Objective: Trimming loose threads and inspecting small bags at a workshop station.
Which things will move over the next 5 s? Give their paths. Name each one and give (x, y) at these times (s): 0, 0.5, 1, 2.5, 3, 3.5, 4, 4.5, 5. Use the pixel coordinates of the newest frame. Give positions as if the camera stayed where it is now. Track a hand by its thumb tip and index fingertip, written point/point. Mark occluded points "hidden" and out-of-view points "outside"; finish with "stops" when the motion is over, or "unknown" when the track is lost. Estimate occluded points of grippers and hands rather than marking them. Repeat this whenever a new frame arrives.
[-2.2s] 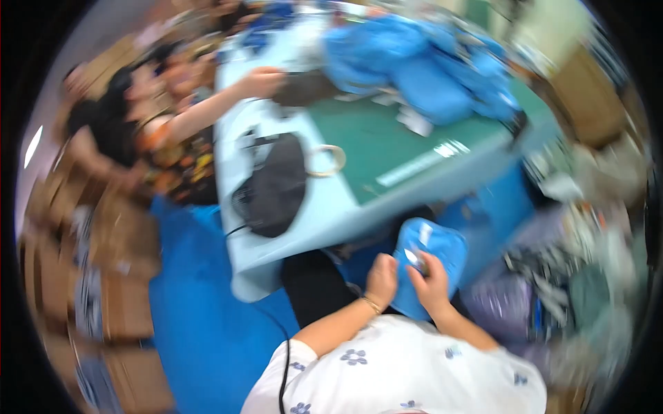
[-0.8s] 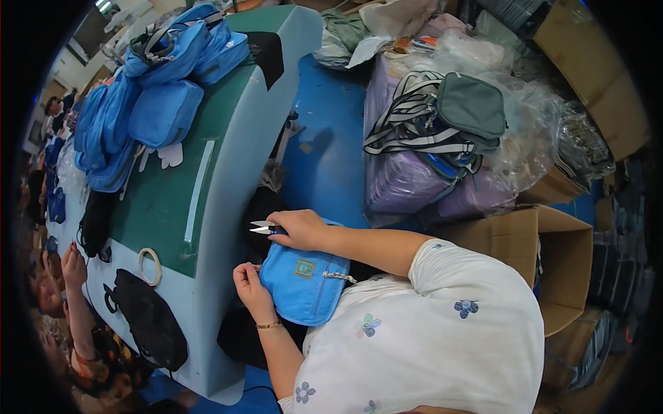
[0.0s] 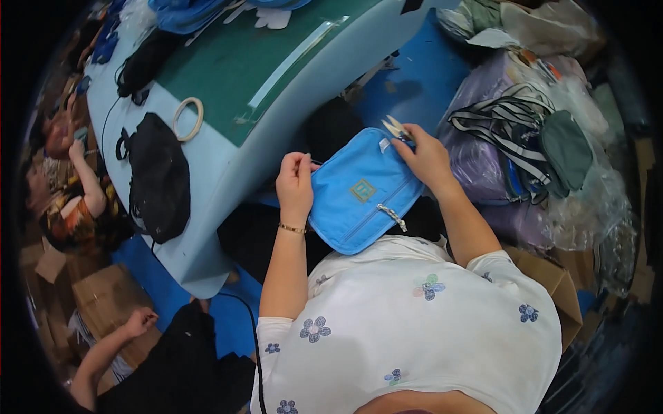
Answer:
small light-blue zip bag: (365, 190) (355, 190) (365, 187) (364, 189) (354, 192) (350, 189) (368, 173) (358, 185) (360, 179)
thread snips: (400, 132) (382, 153) (337, 168) (332, 177) (339, 163) (340, 157) (321, 167) (307, 163) (309, 156)
left hand: (306, 157)/(308, 159) (304, 157)/(306, 161) (314, 157)/(310, 160) (311, 158)/(308, 162) (281, 161)/(285, 162) (275, 178)/(274, 169) (330, 172)/(341, 162) (311, 162)/(319, 166) (312, 153)/(318, 159)
right hand: (395, 142)/(402, 127) (378, 163)/(383, 137) (342, 182)/(344, 158) (338, 189)/(339, 170) (343, 180)/(346, 156) (343, 174)/(345, 142) (341, 196)/(330, 159) (513, 79)/(517, 72) (520, 77)/(538, 73)

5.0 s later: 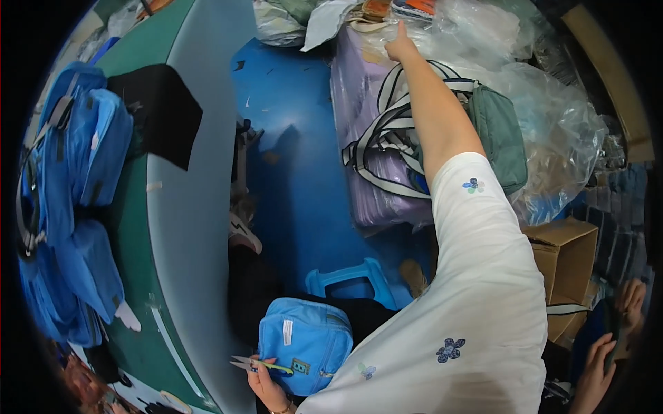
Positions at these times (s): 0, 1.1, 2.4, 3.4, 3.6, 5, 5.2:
thread snips: (257, 365) (257, 359) (261, 367) (259, 363) (258, 359) stops
navy bag in orange-printed plastic packaging: (414, 7) (414, 7) (402, 36) (364, 48) (326, 65) (298, 288) (379, 254)
right hand: (386, 46)/(404, 22) (405, 37)/(400, 28) (442, 49)/(445, 50) (384, 37)/(392, 37) (377, 57)/(387, 55) (444, 256)/(483, 250) (504, 222)/(526, 226)

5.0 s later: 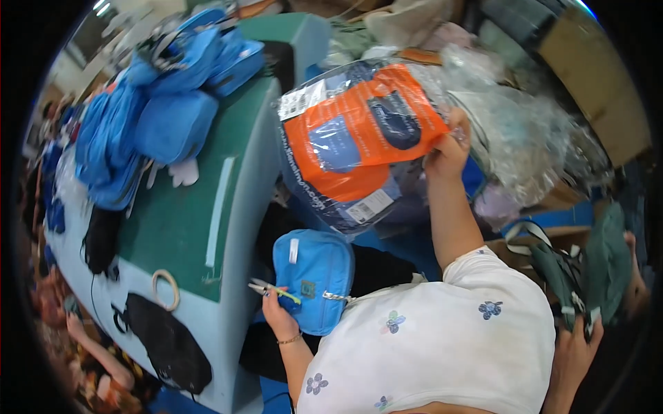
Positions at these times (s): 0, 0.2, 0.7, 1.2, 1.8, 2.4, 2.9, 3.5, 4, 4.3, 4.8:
small light-blue zip bag: (314, 279) (310, 282) (306, 276) (303, 276) (301, 274) (303, 273) (301, 311) (302, 296) (302, 282) (301, 284) (299, 293)
navy bag in orange-printed plastic packaging: (360, 140) (398, 135) (465, 147) (458, 150) (453, 142) (409, 124) (335, 201) (314, 268) (413, 197) (391, 192) (351, 240)
left hand: (269, 291)/(281, 291) (268, 292)/(280, 291) (262, 290)/(275, 291) (262, 293)/(273, 292) (258, 288)/(271, 286) (262, 289)/(274, 286) (261, 288)/(269, 282) (260, 302)/(268, 289) (262, 296)/(274, 293) (262, 298)/(273, 294) (269, 297)/(276, 288)
right hand: (431, 135)/(451, 135) (464, 135)/(478, 137) (484, 170)/(487, 170) (480, 170)/(474, 170) (474, 167)/(474, 154) (458, 172)/(458, 143) (412, 208)/(392, 178) (366, 253)/(338, 241) (438, 211)/(427, 198) (430, 193)/(416, 177) (394, 211)/(374, 201)

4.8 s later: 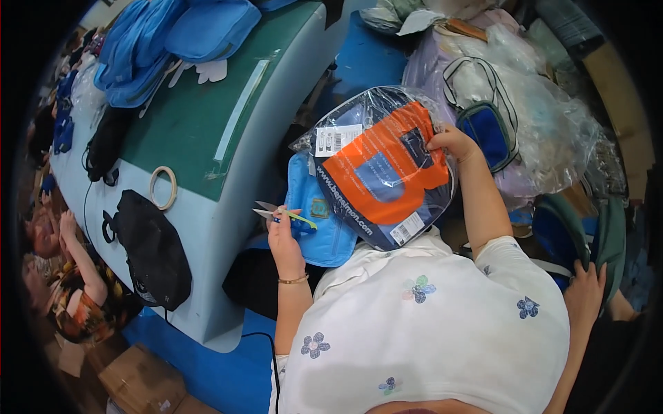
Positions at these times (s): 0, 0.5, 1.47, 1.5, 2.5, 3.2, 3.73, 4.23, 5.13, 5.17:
small light-blue zip bag: (314, 215) (317, 216) (321, 194) stops
navy bag in orange-printed plastic packaging: (380, 168) (377, 167) (487, 69) (491, 72) (504, 76) (499, 76) (499, 83) (502, 94) (503, 109) (504, 107)
left hand: (281, 214)/(289, 207) (287, 214)/(301, 211) (284, 201)/(294, 198) (285, 201)/(295, 197) (285, 204)/(296, 200) (283, 208)/(295, 203) stops
right hand: (431, 145)/(411, 133) (405, 142)/(400, 136) (547, 111)/(543, 86) (550, 114)/(546, 88) (560, 117)/(554, 92) (550, 109)/(545, 89) (550, 113)/(548, 92) (549, 105)/(545, 85) (541, 111)/(537, 93) (542, 112)/(538, 93)

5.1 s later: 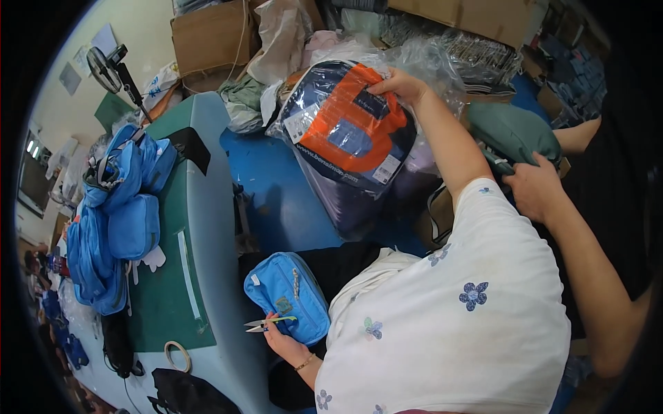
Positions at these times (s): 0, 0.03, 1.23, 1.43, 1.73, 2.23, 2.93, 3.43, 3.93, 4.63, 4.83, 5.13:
navy bag in orange-printed plastic packaging: (347, 121) (346, 120) (340, 114) (334, 117) (316, 146) (354, 153) (364, 129) (366, 142) (368, 148) (342, 113) (356, 60) (361, 63)
left hand: (267, 321)/(271, 313) (267, 321)/(271, 313) (268, 324)/(274, 315) (268, 326)/(274, 316) (269, 326)/(273, 317) (270, 329)/(275, 320) (271, 330)/(275, 322) stops
right hand: (371, 91)/(359, 82) (372, 91)/(360, 80) (380, 89)/(369, 83) (369, 92)/(359, 88) (342, 112)/(332, 113) (349, 139)/(342, 135) (359, 131)/(364, 112) (366, 179)/(355, 159) (394, 149)/(413, 144) (378, 93)/(377, 90) (394, 54)/(393, 53) (361, 87)/(359, 88)

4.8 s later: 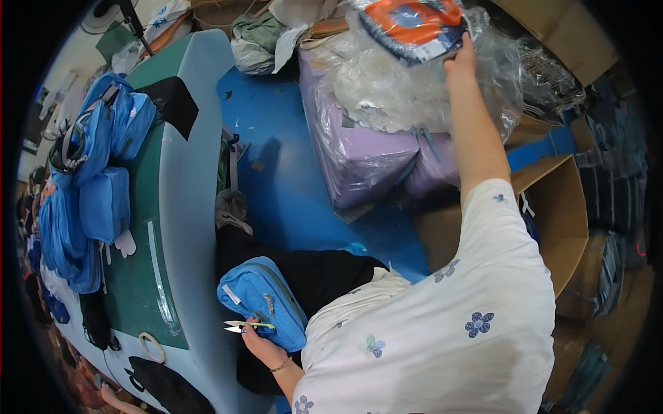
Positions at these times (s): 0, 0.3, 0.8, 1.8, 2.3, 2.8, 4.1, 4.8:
small light-blue zip bag: (263, 302) (262, 301) (267, 302) (279, 288) (273, 307) (266, 313) (268, 300) (267, 301)
thread snips: (246, 326) (245, 326) (246, 327) (249, 310) (250, 277) (255, 261) (292, 308) (289, 310)
left hand: (246, 325)/(253, 319) (245, 325)/(253, 319) (250, 323)/(255, 317) (253, 312)/(251, 303) (253, 331)/(249, 328) (253, 342)/(246, 343) (284, 324)/(280, 323) (283, 325)/(283, 325)
right hand: (459, 34)/(456, 33) (405, 59)/(401, 58) (265, 237)/(259, 232) (263, 319)/(247, 307) (258, 296)/(238, 274) (249, 276)/(240, 269) (300, 312)/(279, 301) (298, 313)/(278, 302)

